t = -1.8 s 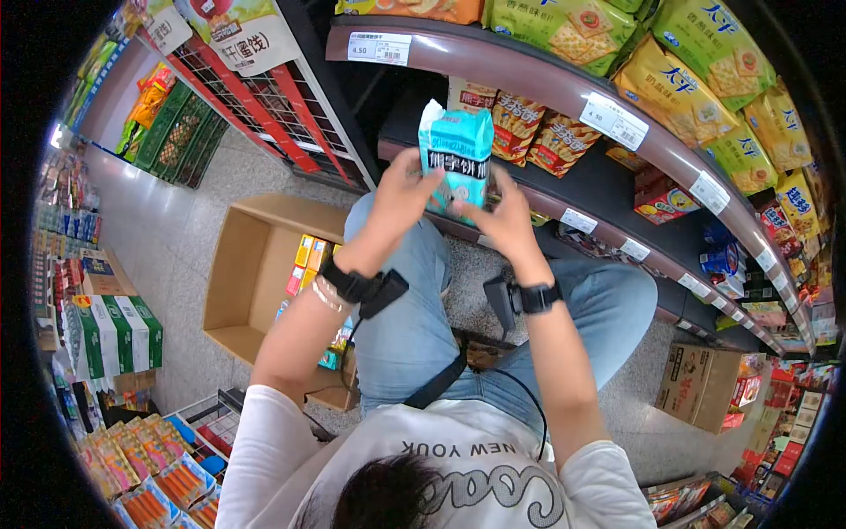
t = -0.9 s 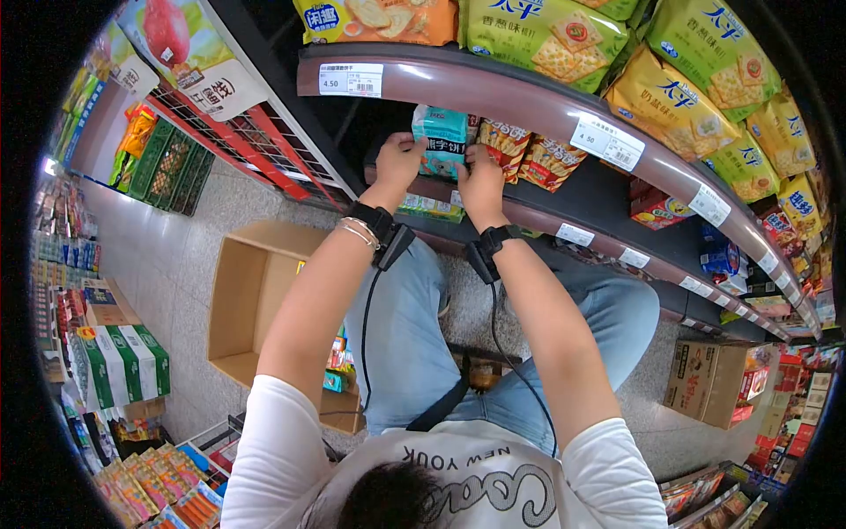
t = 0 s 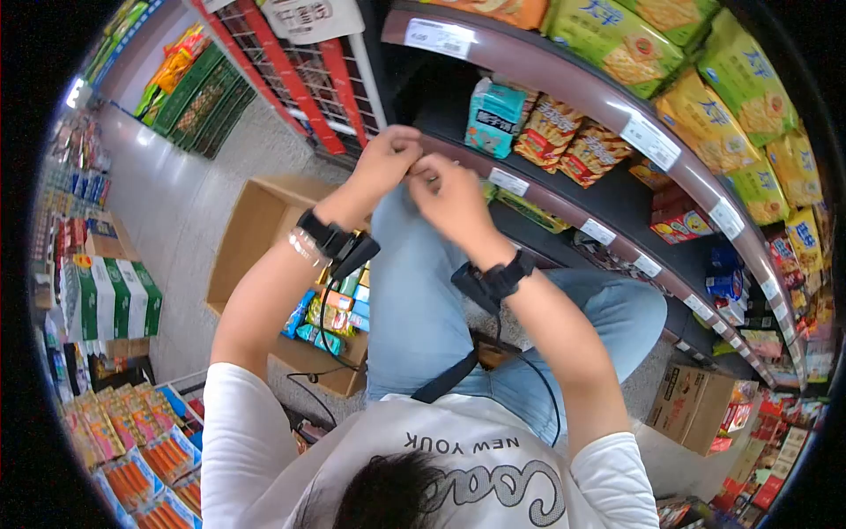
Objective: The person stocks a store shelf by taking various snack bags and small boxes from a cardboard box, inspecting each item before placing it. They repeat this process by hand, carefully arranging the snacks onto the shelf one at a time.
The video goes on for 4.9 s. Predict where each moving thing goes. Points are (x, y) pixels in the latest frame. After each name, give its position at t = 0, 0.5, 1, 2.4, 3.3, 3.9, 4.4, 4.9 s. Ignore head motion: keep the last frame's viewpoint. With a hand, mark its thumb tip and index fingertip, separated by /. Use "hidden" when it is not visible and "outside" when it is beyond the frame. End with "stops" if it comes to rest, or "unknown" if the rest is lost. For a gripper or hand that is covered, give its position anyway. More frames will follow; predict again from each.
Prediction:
teal bear biscuit bag: (320, 339) (320, 339) (321, 338) (327, 341) (278, 302) (387, 268) (458, 229) (457, 160)
left hand: (414, 150)/(414, 138) (297, 305)/(300, 304) (310, 335)/(313, 336) (342, 340)/(333, 345) (290, 312)/(280, 308) (376, 298)/(349, 262) (438, 249)/(440, 228) (478, 187)/(424, 138)
right hand: (415, 183)/(419, 176) (291, 301)/(295, 298) (328, 304)/(331, 299) (322, 305)/(325, 302) (290, 324)/(300, 292) (395, 312)/(401, 261) (471, 262)/(471, 224) (471, 195)/(494, 171)

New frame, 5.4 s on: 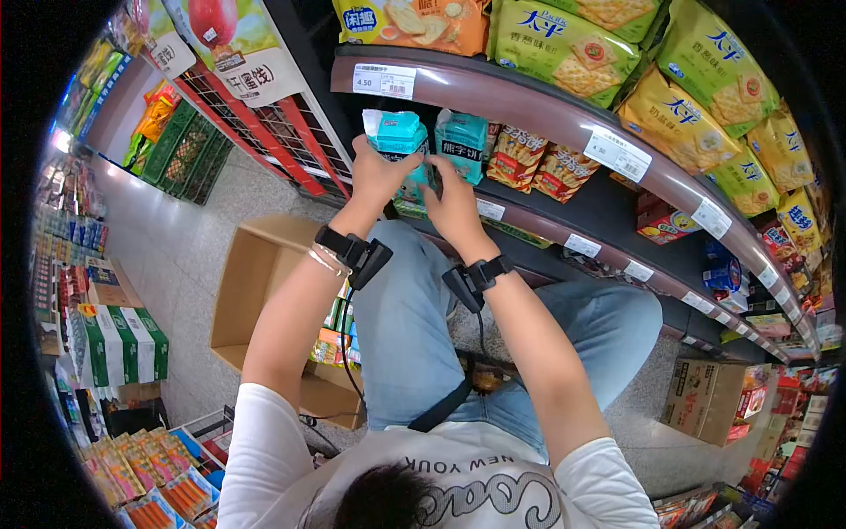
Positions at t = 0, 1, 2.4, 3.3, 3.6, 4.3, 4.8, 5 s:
teal bear biscuit bag: (399, 149) (417, 135) (421, 136) hidden hidden hidden (428, 101) (428, 101)
left hand: (421, 155)/(375, 140) (409, 138)/(399, 119) (423, 125)/(419, 119) (408, 110)/(405, 104) (410, 108)/(407, 102) (418, 111)/(411, 101) (324, 251)/(327, 241) (303, 318)/(308, 313)
right hand: (423, 189)/(433, 162) (459, 214)/(467, 198) (471, 224)/(476, 209) (475, 219)/(480, 205) (471, 202)/(474, 188) (463, 178)/(464, 164) (300, 265)/(296, 251) (273, 328)/(271, 320)

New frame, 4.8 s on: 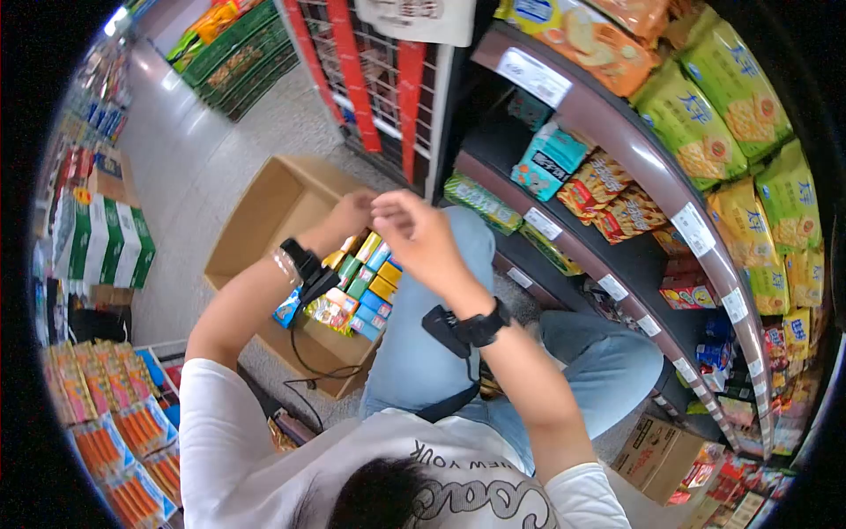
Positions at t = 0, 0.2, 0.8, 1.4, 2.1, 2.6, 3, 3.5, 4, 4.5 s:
blue bear biscuit bag: (287, 308) (287, 308) (280, 288) (292, 285) (280, 293) (279, 358) (285, 404) (302, 423) (445, 362) (524, 216)
left hand: (382, 214)/(386, 204) (325, 273)/(330, 270) (300, 304)/(292, 303) (302, 300)/(287, 284) (303, 292)/(277, 281) (307, 314)/(314, 296) (326, 343)/(304, 305) (289, 345)/(325, 322) (435, 330)/(396, 264) (511, 210)/(486, 178)
right hand: (379, 225)/(377, 208) (307, 280)/(306, 270) (332, 291)/(336, 287) (334, 292)/(337, 286) (301, 315)/(307, 283) (329, 333)/(332, 300) (337, 373)/(332, 321) (360, 381)/(356, 340) (419, 354)/(444, 298) (510, 246)/(527, 218)

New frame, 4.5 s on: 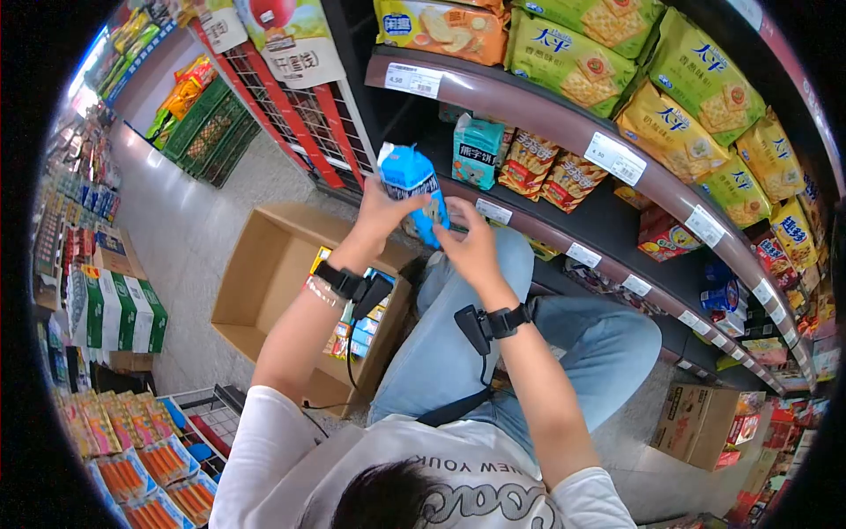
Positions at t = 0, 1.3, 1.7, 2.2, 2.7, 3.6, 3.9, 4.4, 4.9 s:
blue bear biscuit bag: (415, 193) (438, 127) stops
yellow-green striped snack bag: (316, 339) (316, 339) (316, 339) (316, 339) (316, 339) (316, 339) (322, 338) (322, 334) (281, 317)
left hand: (426, 197)/(404, 178) (430, 117)/(433, 108) (432, 134)/(425, 121) (368, 232)/(370, 229) (321, 348)/(324, 350) (324, 350)/(330, 353) (338, 344)/(344, 347) (334, 337)/(339, 338) (287, 323)/(289, 321)
right hand: (436, 229)/(446, 201) (474, 200)/(473, 190) (464, 210)/(464, 200) (405, 230)/(403, 222) (339, 322)/(342, 313) (359, 306)/(365, 306) (349, 308)/(354, 306) (349, 307)/(355, 305) (342, 296)/(346, 296)

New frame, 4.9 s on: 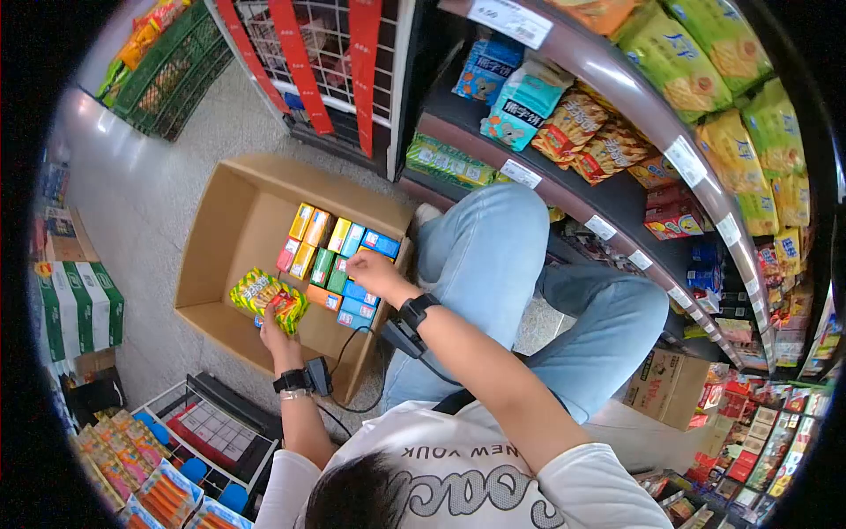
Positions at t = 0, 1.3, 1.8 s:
yellow-green striped snack bag: (268, 299) (617, 194) (617, 171)
left hand: (272, 303)/(274, 300) (592, 198)/(585, 184) (592, 172)/(588, 161)
right hand: (345, 269)/(348, 267) (608, 216)/(629, 189) (608, 191)/(633, 173)

